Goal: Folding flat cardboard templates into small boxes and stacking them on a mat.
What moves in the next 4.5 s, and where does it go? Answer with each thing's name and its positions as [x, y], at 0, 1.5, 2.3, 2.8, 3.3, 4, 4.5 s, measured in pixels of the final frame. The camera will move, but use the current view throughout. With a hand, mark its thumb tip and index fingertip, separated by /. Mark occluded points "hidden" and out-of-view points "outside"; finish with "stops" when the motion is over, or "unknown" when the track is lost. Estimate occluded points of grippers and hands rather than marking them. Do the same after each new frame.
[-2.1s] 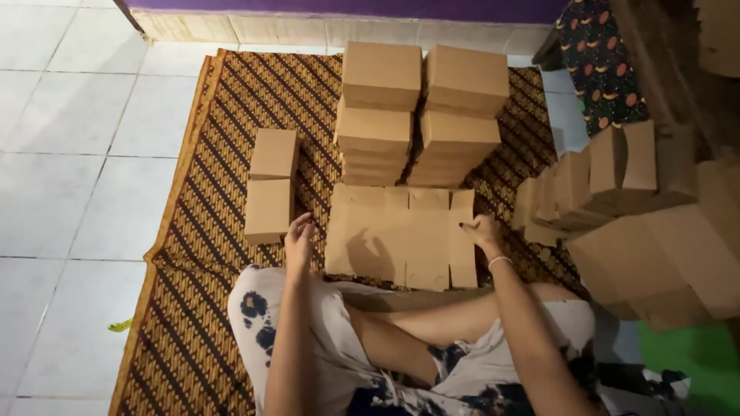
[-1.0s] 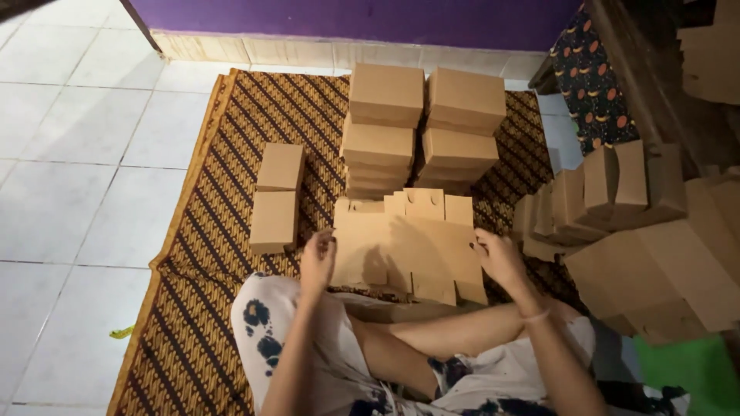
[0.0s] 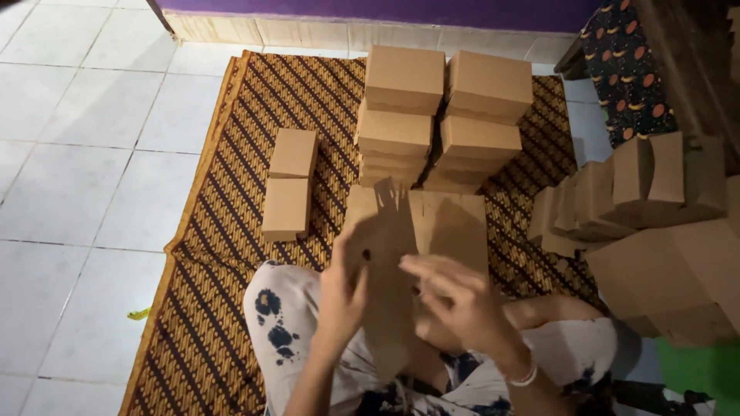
brown cardboard box template: [390, 272] [435, 217] [422, 210] [414, 214] [415, 213] [415, 211] [423, 208]
left hand: [362, 271]/[354, 225] [412, 258]/[410, 221] [443, 269]/[443, 230] [444, 272]/[444, 233] [439, 265]/[443, 237] [445, 264]/[444, 235] [437, 268]/[447, 233]
right hand: [424, 287]/[405, 264] [487, 239]/[495, 231] [472, 241]/[482, 232] [467, 241]/[472, 229] [464, 244]/[473, 242] [466, 243]/[472, 241] [469, 248]/[483, 247]

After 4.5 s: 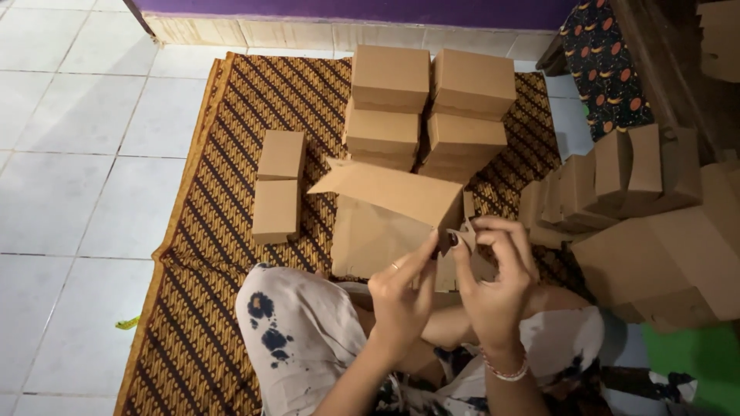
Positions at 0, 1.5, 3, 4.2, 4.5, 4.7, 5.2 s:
brown cardboard box template: [410, 208] [404, 219] [413, 234] [415, 271] [412, 260] [408, 256] [405, 236]
left hand: [427, 267]/[436, 232] [441, 277]/[437, 240] [450, 296]/[440, 268] [451, 272]/[445, 257] [452, 262]/[451, 247] [450, 255]/[449, 241] [448, 244]/[454, 241]
right hand: [458, 246]/[471, 245] [440, 258]/[453, 244] [532, 239]/[555, 208] [471, 253]/[468, 244] [470, 230]/[475, 239] stops

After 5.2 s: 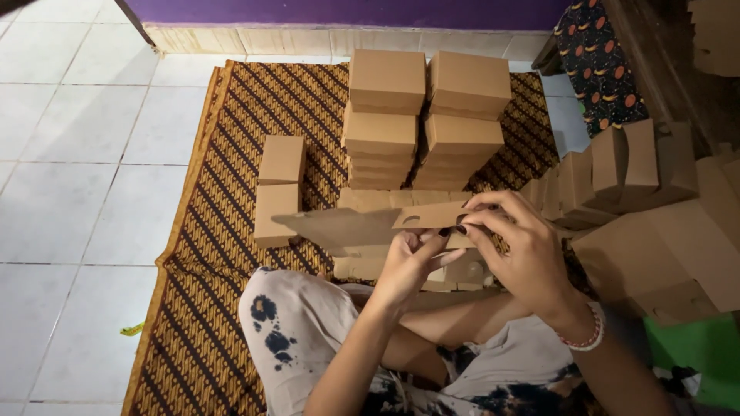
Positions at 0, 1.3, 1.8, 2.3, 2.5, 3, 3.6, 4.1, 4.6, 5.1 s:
brown cardboard box template: [399, 231] [396, 227] [396, 222] [394, 222] [398, 223] [404, 234] [414, 233] [422, 228] [426, 219] [409, 229]
left hand: [443, 239]/[449, 237] [441, 244]/[436, 229] [440, 245]/[433, 220] [429, 232]/[425, 216] [438, 235]/[435, 224] [455, 257]/[458, 251] [369, 213]/[421, 233] [401, 224]/[409, 214] [407, 231]/[413, 218] [424, 236]/[400, 233]
right hand: [465, 221]/[467, 226] [465, 214]/[455, 215] [469, 219]/[459, 220] [457, 233]/[458, 230] [449, 244]/[436, 222] [443, 241]/[427, 233] [460, 233]/[452, 228] [471, 223]/[463, 217] [477, 208]/[466, 206] [452, 218]/[452, 221]

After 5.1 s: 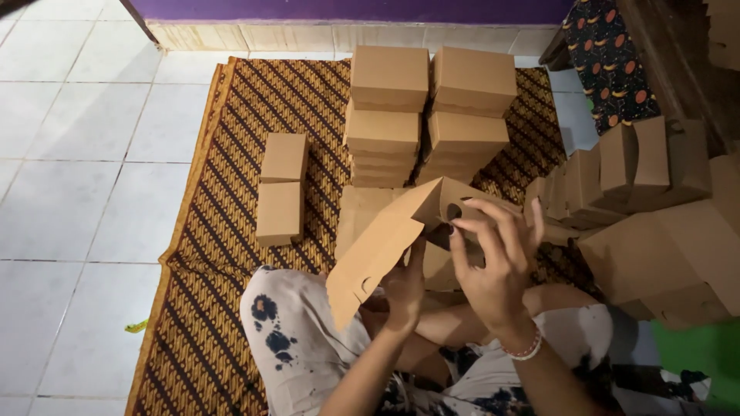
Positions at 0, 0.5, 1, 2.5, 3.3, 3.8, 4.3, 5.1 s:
brown cardboard box template: [410, 231] [407, 248] [403, 249] [395, 218] [399, 225] [405, 233] [408, 222] [410, 230]
left hand: [426, 238]/[402, 235] [426, 261]/[405, 238] [407, 264]/[410, 243] [388, 224]/[362, 209] [348, 228]/[343, 211] [343, 228]/[356, 220] [379, 244]/[406, 222] [409, 234]/[413, 236]
right hand: [454, 222]/[455, 225] [447, 219]/[449, 218] [440, 222]/[441, 220] [426, 251]/[413, 232] [438, 260]/[478, 196] [430, 264]/[457, 214] [431, 245]/[456, 197] [426, 250]/[444, 197]

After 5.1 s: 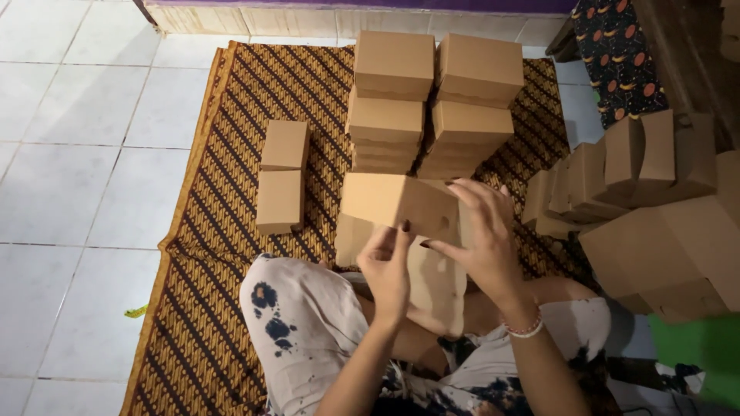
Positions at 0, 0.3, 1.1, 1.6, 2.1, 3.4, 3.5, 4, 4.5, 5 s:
brown cardboard box template: [410, 220] [402, 218] [410, 220] [410, 220] [420, 223] [416, 210] [415, 209] stops
left hand: [409, 223]/[413, 225] [391, 211]/[399, 216] [431, 245]/[389, 203] [440, 244]/[408, 229] [433, 251]/[424, 231] [418, 217]/[413, 208] stops
right hand: [425, 240]/[445, 186] [432, 232]/[443, 219] [418, 209]/[428, 212] [425, 214]/[438, 214] [432, 212]/[444, 213] [441, 206]/[445, 208] stops

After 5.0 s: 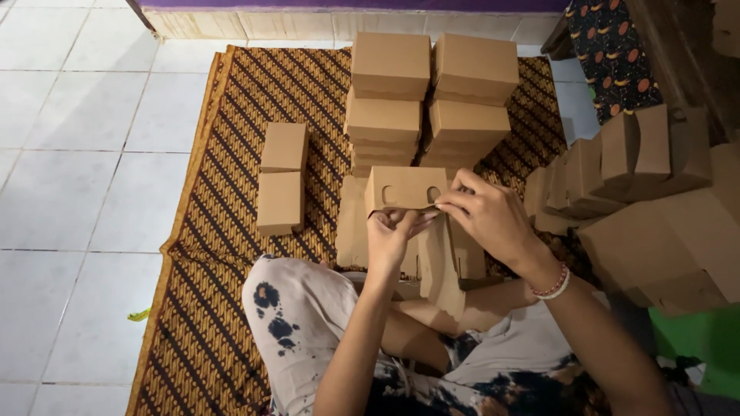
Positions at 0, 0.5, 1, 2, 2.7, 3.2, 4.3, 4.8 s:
brown cardboard box template: [414, 202] [413, 203] [415, 203] [404, 198] [375, 209] [379, 208] [382, 228] [392, 202]
left hand: [419, 212]/[409, 206] [415, 211]/[407, 205] [419, 216]/[409, 204] [384, 197]/[410, 215] [371, 218]/[393, 200] [369, 207]/[361, 199] [421, 237]/[414, 244] [434, 223]/[439, 227]
right hand: [442, 201]/[448, 206] [438, 205]/[438, 204] [433, 213]/[435, 147] [441, 182]/[431, 155] [452, 218]/[452, 216] [448, 211]/[455, 216] [421, 212]/[431, 215] [432, 194]/[448, 200]

